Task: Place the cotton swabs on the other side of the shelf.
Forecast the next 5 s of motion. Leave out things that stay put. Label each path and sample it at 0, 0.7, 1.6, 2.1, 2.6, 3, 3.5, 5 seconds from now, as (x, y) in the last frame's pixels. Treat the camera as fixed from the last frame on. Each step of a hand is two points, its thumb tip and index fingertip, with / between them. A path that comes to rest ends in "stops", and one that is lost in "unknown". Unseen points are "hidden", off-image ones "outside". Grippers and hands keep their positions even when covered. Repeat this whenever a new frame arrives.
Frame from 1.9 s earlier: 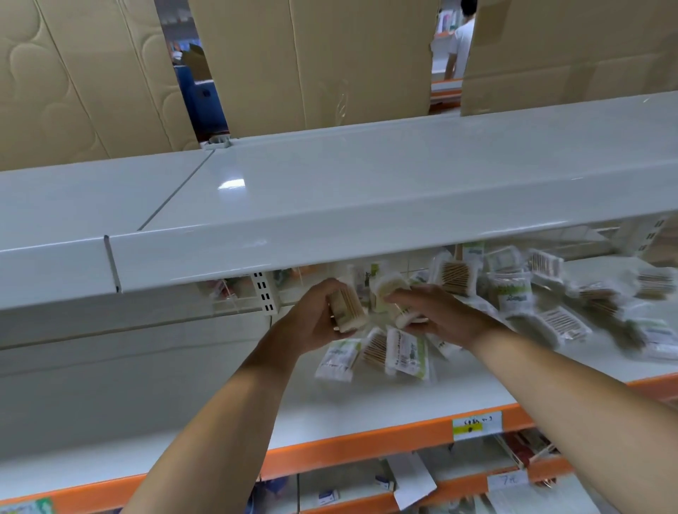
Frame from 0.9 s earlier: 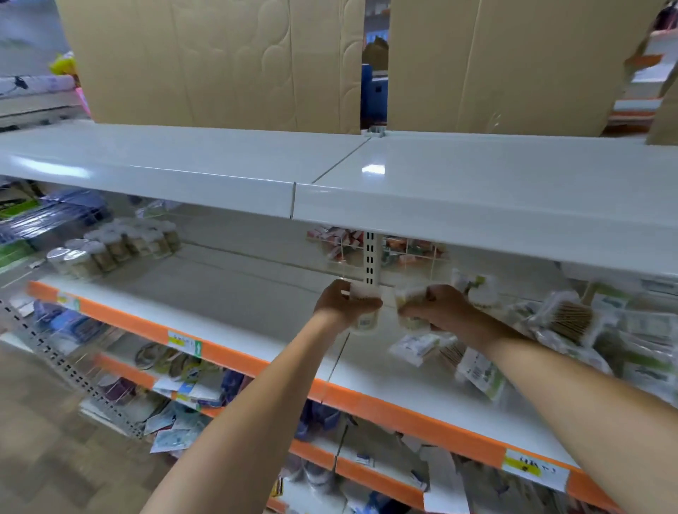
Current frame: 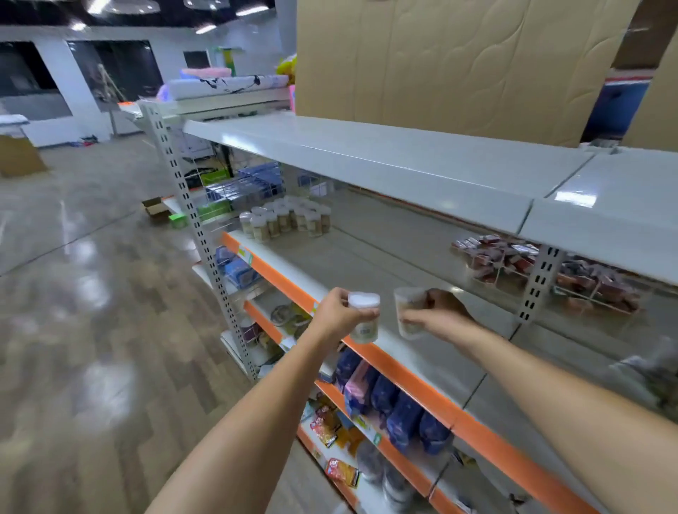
heart-shaped cotton swab box: (363, 316) (255, 285) (258, 233) (273, 218) (279, 210) (282, 212) (280, 210) (273, 212)
heart-shaped cotton swab box: (411, 312) (294, 276) (280, 232) (284, 220) (283, 215) (281, 212) (283, 213) (285, 217)
left hand: (378, 313)/(357, 302) (271, 279)/(256, 272) (268, 232)/(259, 225) (281, 223)/(279, 212) (287, 214)/(288, 203) (290, 218)/(292, 207) (289, 217)/(291, 207) (344, 283)/(358, 281)
right hand: (400, 317)/(405, 304) (292, 285)/(301, 275) (281, 242)/(293, 240) (287, 234)/(302, 226) (291, 231)/(302, 223) (289, 227)/(303, 221) (288, 228)/(307, 222) (335, 298)/(363, 297)

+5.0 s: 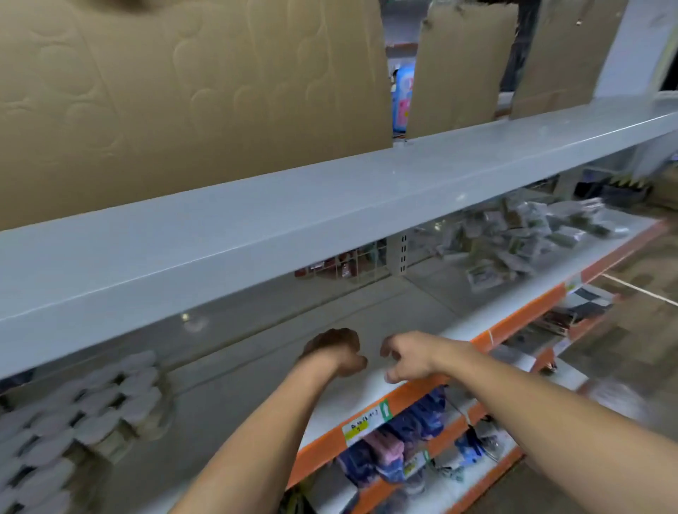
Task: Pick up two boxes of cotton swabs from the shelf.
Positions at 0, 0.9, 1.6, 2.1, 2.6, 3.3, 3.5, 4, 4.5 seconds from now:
left hand: (366, 359)/(358, 347) (551, 332)/(541, 321) (580, 273)/(567, 267) (573, 254)/(561, 249) (544, 234)/(535, 230) (499, 237)/(476, 222) (491, 235)/(471, 225) (486, 233)/(474, 224) (494, 235)/(474, 231)
right hand: (384, 377)/(382, 351) (570, 356)/(564, 337) (596, 291)/(594, 285) (585, 265)/(576, 257) (563, 242)/(550, 237) (530, 231)/(518, 226) (525, 226)/(518, 221) (529, 228)/(521, 220) (519, 231)/(511, 215)

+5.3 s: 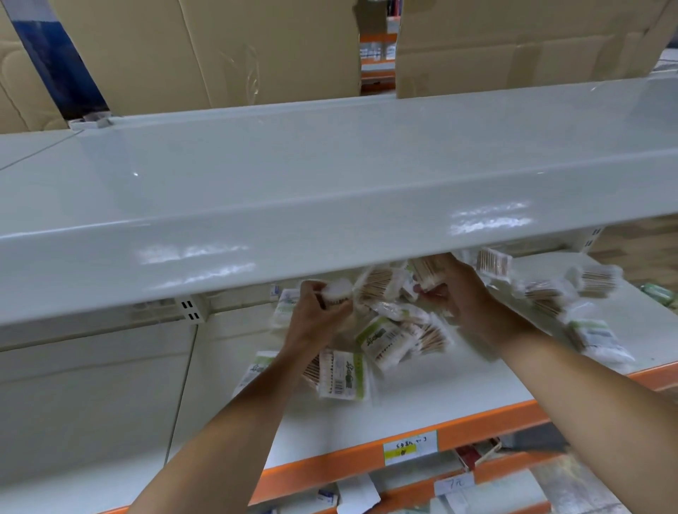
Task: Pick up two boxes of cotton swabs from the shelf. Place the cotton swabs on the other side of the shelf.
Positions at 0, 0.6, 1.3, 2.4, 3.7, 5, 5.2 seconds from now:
heart-shaped cotton swab box: (337, 297) (331, 311) (310, 318) (198, 384) outside outside outside
heart-shaped cotton swab box: (429, 272) (399, 290) (371, 303) (252, 366) outside outside outside
left hand: (356, 302)/(332, 288) (327, 297)/(336, 297) (305, 301)/(316, 301) (204, 388)/(183, 379) outside outside outside
right hand: (425, 250)/(412, 264) (394, 289)/(393, 279) (372, 285)/(359, 282) (240, 371)/(239, 327) outside outside outside

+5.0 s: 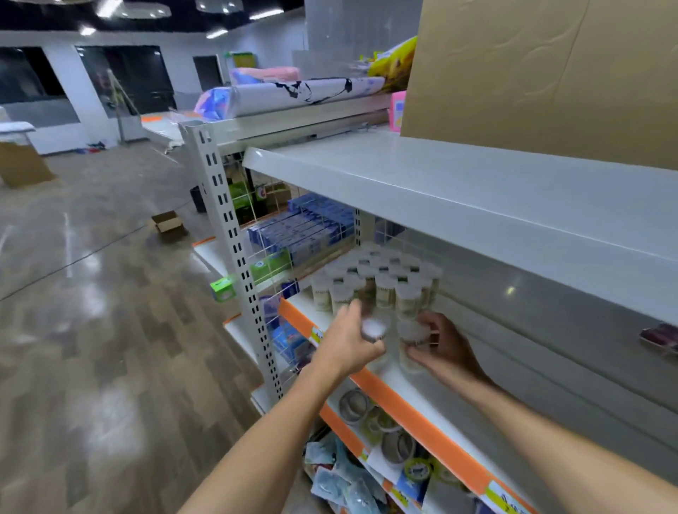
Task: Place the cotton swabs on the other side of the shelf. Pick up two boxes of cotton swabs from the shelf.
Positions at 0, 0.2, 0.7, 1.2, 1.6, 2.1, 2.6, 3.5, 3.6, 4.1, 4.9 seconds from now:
heart-shaped cotton swab box: (374, 336) (375, 318) (373, 301) (374, 296) (376, 296) (374, 295) (370, 294) (370, 294) (370, 294) hidden hidden
heart-shaped cotton swab box: (413, 342) (403, 326) (383, 306) (376, 301) (376, 295) (385, 303) (387, 304) (390, 308) (390, 308) hidden hidden
left hand: (382, 342)/(368, 319) (376, 328)/(372, 300) (362, 315)/(367, 295) (364, 306)/(370, 292) (367, 300)/(375, 288) (371, 302)/(374, 286) (426, 326)/(430, 316) (618, 485)/(629, 464) outside outside unknown
right hand: (407, 350)/(417, 319) (400, 339)/(413, 313) (391, 327)/(405, 304) (381, 322)/(401, 310) (384, 316)/(402, 305) (391, 338)/(412, 323) (433, 366)/(451, 354) outside outside outside unknown

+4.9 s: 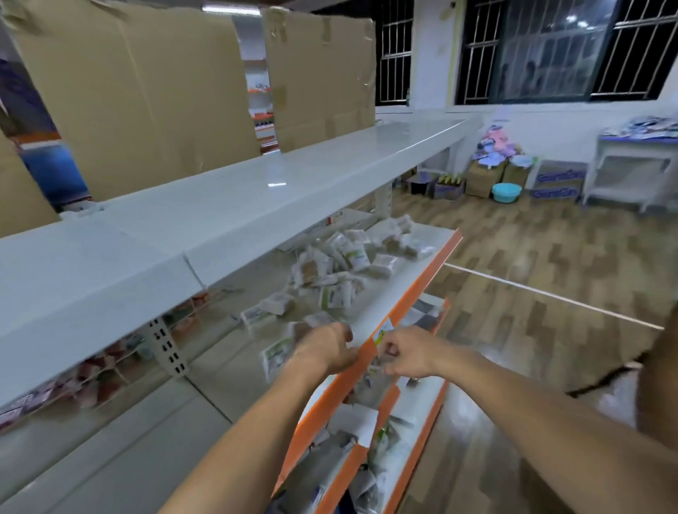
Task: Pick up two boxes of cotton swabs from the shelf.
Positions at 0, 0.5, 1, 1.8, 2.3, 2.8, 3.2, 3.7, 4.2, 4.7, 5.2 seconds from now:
heart-shaped cotton swab box: hidden hidden hidden hidden hidden hidden hidden (375, 217) (372, 224) (376, 224) (369, 239)
heart-shaped cotton swab box: (403, 225) (403, 225) (403, 225) (403, 225) (403, 225) (403, 225) (403, 225) (401, 224) (391, 215) (392, 213) (383, 222)
left hand: (354, 348)/(349, 335) (366, 293)/(361, 287) (372, 260)/(367, 259) (355, 244)/(341, 243) unknown
right hand: (384, 367)/(383, 355) (387, 309)/(384, 298) (397, 271)/(389, 266) (392, 270)/(386, 259) (390, 262)/(383, 256) (390, 262)/(384, 256) (396, 236)/(391, 232) (406, 230)/(393, 217) (387, 208)/(383, 215) (398, 212)/(385, 215) (383, 227)/(373, 219)

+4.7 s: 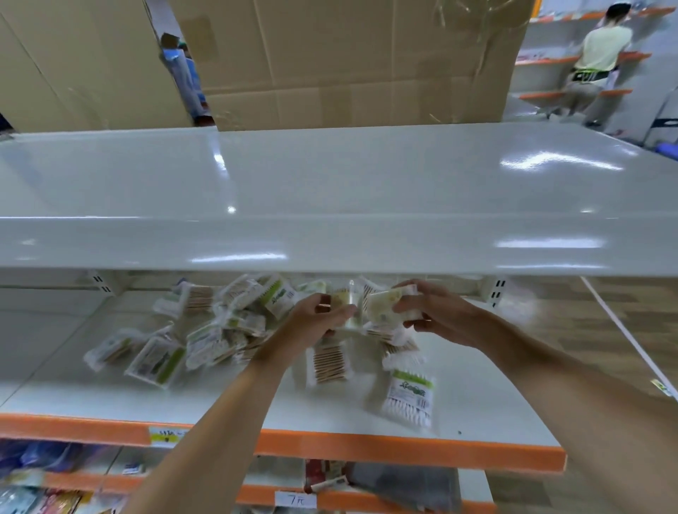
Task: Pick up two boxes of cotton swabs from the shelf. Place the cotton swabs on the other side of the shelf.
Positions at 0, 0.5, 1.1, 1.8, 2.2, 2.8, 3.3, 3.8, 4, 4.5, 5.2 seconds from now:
heart-shaped cotton swab box: (341, 302) (276, 316) (137, 352) outside outside outside outside outside outside outside outside
heart-shaped cotton swab box: (391, 305) (327, 308) (198, 335) (22, 377) outside outside outside outside outside outside outside
left hand: (356, 307)/(346, 308) (283, 322)/(280, 322) (144, 354)/(134, 351) outside outside outside outside outside outside outside outside
right hand: (394, 312)/(390, 299) (315, 316)/(323, 293) (177, 342)/(195, 309) outside/(28, 358) outside outside outside outside outside outside outside

